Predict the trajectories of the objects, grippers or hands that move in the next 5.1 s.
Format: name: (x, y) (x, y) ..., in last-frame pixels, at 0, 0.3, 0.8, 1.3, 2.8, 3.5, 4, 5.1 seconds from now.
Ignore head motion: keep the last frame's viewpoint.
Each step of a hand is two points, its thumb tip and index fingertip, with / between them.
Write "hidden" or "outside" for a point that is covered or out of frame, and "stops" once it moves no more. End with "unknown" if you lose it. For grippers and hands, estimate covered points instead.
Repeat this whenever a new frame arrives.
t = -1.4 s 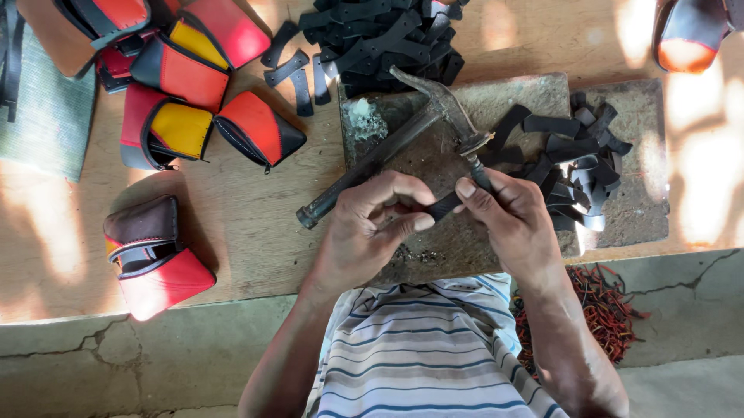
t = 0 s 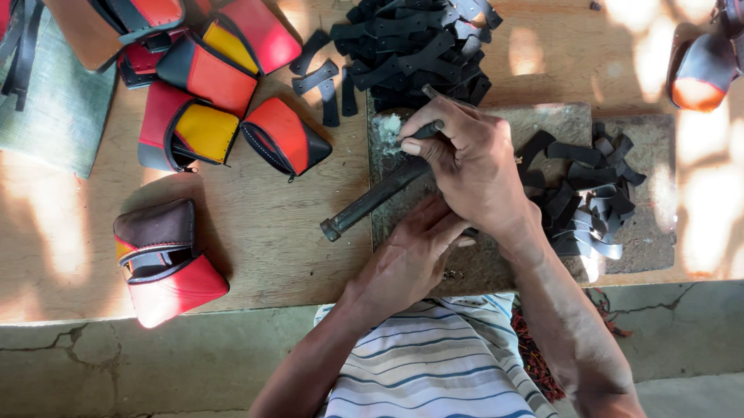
metal cobbler's hammer: (412, 170) (412, 170) (412, 170) (412, 170) (412, 170) (425, 158) (392, 166) (396, 156)
dark metal hole punch: (423, 131) (423, 130) (540, 156) (498, 196) (482, 201) (470, 203) (478, 211) (472, 207)
black leather strip: hidden hidden (463, 210) (458, 209) (445, 208) (446, 210) (446, 210) hidden
left hand: (454, 244)/(473, 214) (468, 247)/(475, 219) (452, 224)/(460, 198) (442, 225)/(452, 206) (426, 253)/(443, 224) (401, 187)/(365, 161) (347, 219)/(350, 175) (355, 246)/(383, 210)
right hand: (404, 140)/(410, 134) (412, 133)/(416, 123) (526, 155)/(534, 148) (484, 198)/(492, 186) (471, 206)/(469, 196) (463, 208)/(462, 198) (458, 212)/(464, 209) (458, 213)/(460, 210)

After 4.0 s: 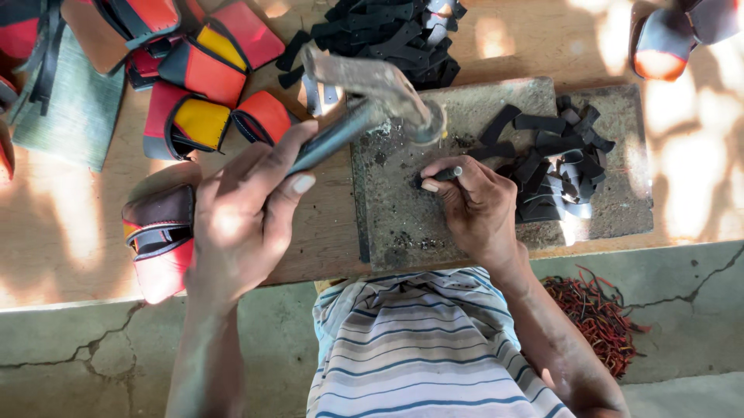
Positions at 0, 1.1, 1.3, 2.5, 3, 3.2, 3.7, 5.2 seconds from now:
metal cobbler's hammer: (346, 125) (346, 112) (368, 95) (380, 112) (380, 112) (380, 112) (380, 112) (372, 94)
dark metal hole punch: (444, 175) (440, 174) (440, 165) (536, 158) (484, 159) (451, 165) (446, 169) (439, 170)
left hand: (309, 176)/(306, 131) (312, 193)/(330, 153) (317, 156)/(322, 102) (431, 160)/(435, 146) (422, 185)/(406, 166) (415, 193)/(409, 168) (405, 230)/(408, 192) (310, 148)/(301, 98)
right hand: (426, 179)/(431, 175) (428, 182)/(428, 177) (430, 179)/(430, 169) (516, 157)/(527, 152) (460, 161)/(470, 154) (430, 169)/(437, 158) (423, 175)/(429, 163) (426, 178)/(426, 172)

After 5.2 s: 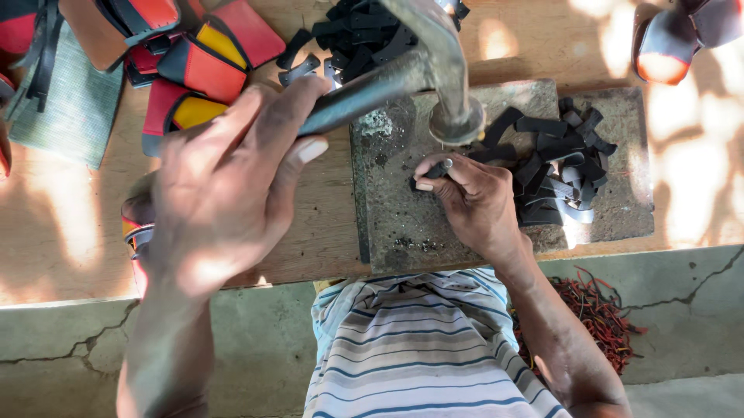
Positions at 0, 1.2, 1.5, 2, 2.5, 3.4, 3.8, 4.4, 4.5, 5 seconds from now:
metal cobbler's hammer: (366, 93) (357, 87) (376, 92) (411, 88) stops
dark metal hole punch: (437, 170) (432, 169) (437, 170) (510, 149) (500, 180) (470, 177) (515, 175) (450, 160) stops
black leather strip: (501, 125) (501, 125) (501, 125) (501, 125) (501, 125) (471, 76) (441, 159) (410, 177) (409, 177) (420, 177)
left hand: (304, 146)/(295, 96) (288, 143)/(335, 98) (303, 147)/(333, 98) (387, 140)/(387, 119) (412, 100)/(414, 89) (462, 94)/(455, 70) (429, 172)/(429, 151) (411, 195)/(394, 119) (409, 197)/(392, 119) (321, 182)/(313, 148)
right hand: (424, 177)/(423, 171) (422, 177)/(423, 171) (426, 176)/(426, 169) (488, 153)/(490, 145) (477, 183)/(487, 171) (456, 182)/(457, 172) (485, 187)/(485, 173) (429, 167)/(430, 157) (426, 167)/(428, 158) (422, 169)/(423, 161)

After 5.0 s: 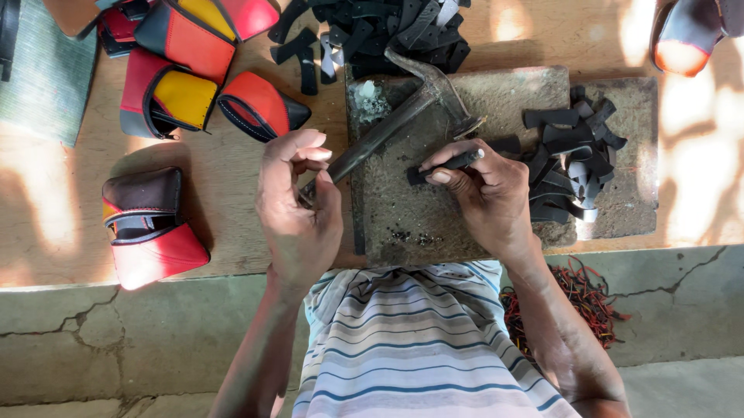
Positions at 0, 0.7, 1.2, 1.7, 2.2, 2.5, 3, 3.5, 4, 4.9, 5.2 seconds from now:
metal cobbler's hammer: (395, 118) (398, 123) (384, 121) (397, 173) (426, 86) (410, 93) stops
dark metal hole punch: (456, 163) (444, 171) (445, 173) (437, 179) (462, 159) (517, 166) (536, 174) (497, 163) (452, 156) (451, 159) (446, 162)
black leather strip: (420, 175) (420, 175) (420, 175) (420, 175) (420, 175) (420, 175) (443, 174) (430, 165) (414, 172) stops
left hand: (321, 178)/(314, 143) (389, 149)/(359, 137) (328, 178)/(326, 119) (308, 181)/(353, 133) (403, 110)/(409, 71) (416, 119)/(416, 86) (439, 173)/(437, 166) (425, 184)/(423, 119) (412, 187)/(409, 111) (318, 155)/(311, 120) (340, 141)/(329, 121)
right hand: (431, 170)/(432, 161) (430, 178)/(430, 170) (437, 181)/(431, 176) (436, 186)/(431, 179) (440, 165)/(443, 160) (490, 167)/(495, 161) (515, 174)/(519, 163) (472, 167)/(473, 157) (425, 166)/(431, 156) (436, 166)/(429, 163) (443, 169)/(428, 164)

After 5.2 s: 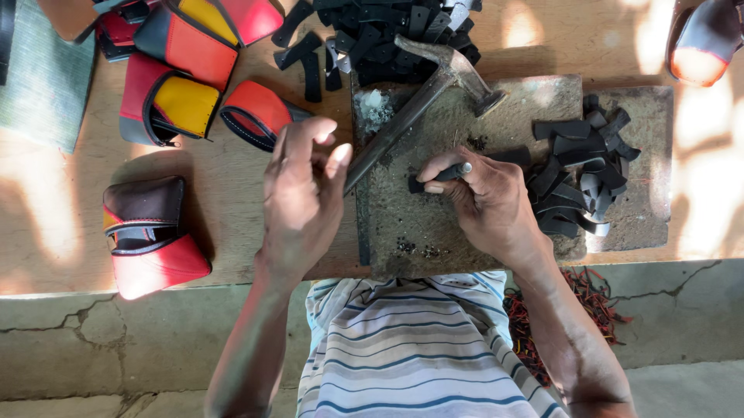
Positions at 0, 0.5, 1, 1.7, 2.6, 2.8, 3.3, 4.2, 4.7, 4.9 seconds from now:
metal cobbler's hammer: (413, 108) (405, 107) (364, 119) (370, 89) (408, 109) (408, 109) (408, 109) (400, 116) (420, 140) (407, 127)
dark metal hole punch: (450, 173) (445, 174) (443, 169) (444, 174) (484, 169) (495, 185) (520, 201) (452, 167) (449, 169) (449, 161)
black leather strip: (418, 183) (418, 183) (418, 183) hidden (426, 181) (429, 185) (445, 182) (428, 170) stops
left hand: (343, 150)/(332, 130) (379, 136)/(364, 128) (327, 168)/(317, 107) (281, 165)/(301, 93) (409, 187)/(410, 163) (415, 203)/(414, 181) (423, 202)/(422, 180) (378, 153)/(362, 145) (321, 155)/(352, 112) (298, 155)/(336, 106)
right hand: (447, 179)/(433, 175) (444, 188)/(430, 179) (429, 183)/(426, 180) (435, 183)/(432, 179) (463, 175)/(460, 169) (469, 189)/(469, 181) (488, 196)/(492, 181) (432, 174)/(436, 163) (437, 171)/(433, 167) (435, 172)/(431, 167)

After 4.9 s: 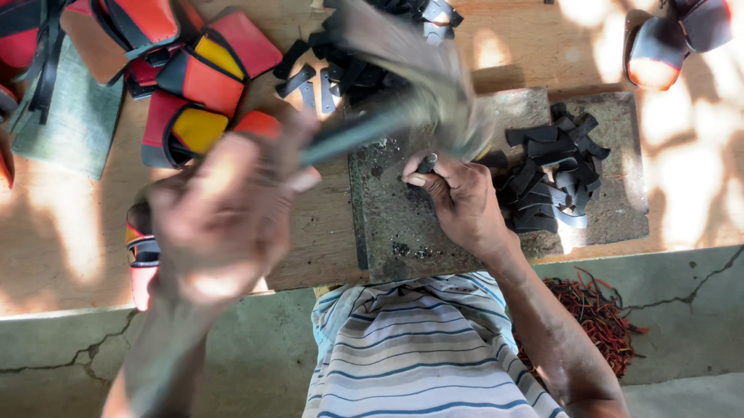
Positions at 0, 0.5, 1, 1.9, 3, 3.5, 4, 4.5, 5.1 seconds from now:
metal cobbler's hammer: (372, 125) (396, 124) (384, 126) stops
dark metal hole punch: (427, 164) (453, 150) (478, 179) (498, 187) (452, 165) (444, 161) (433, 163) (432, 164) (427, 163)
black leather strip: (408, 173) (408, 173) (440, 161) hidden hidden hidden hidden hidden hidden
black leather strip: (493, 160) (493, 160) (493, 160) (487, 131) (408, 173) stops
left hand: (284, 155)/(310, 110) (372, 157)/(367, 124) (424, 168)/(427, 161) (479, 144)/(475, 122) (405, 189)/(392, 138) (396, 199)/(368, 139) (356, 185)/(345, 150) (343, 162)/(325, 131) (371, 151)/(336, 138)
right hand: (415, 175)/(411, 170) (436, 155)/(436, 150) (453, 185)/(455, 176) (474, 193)/(475, 183) (431, 172)/(440, 159) (422, 171)/(428, 159) (414, 173)/(418, 164) (409, 171)/(421, 162) (421, 174)/(415, 163)

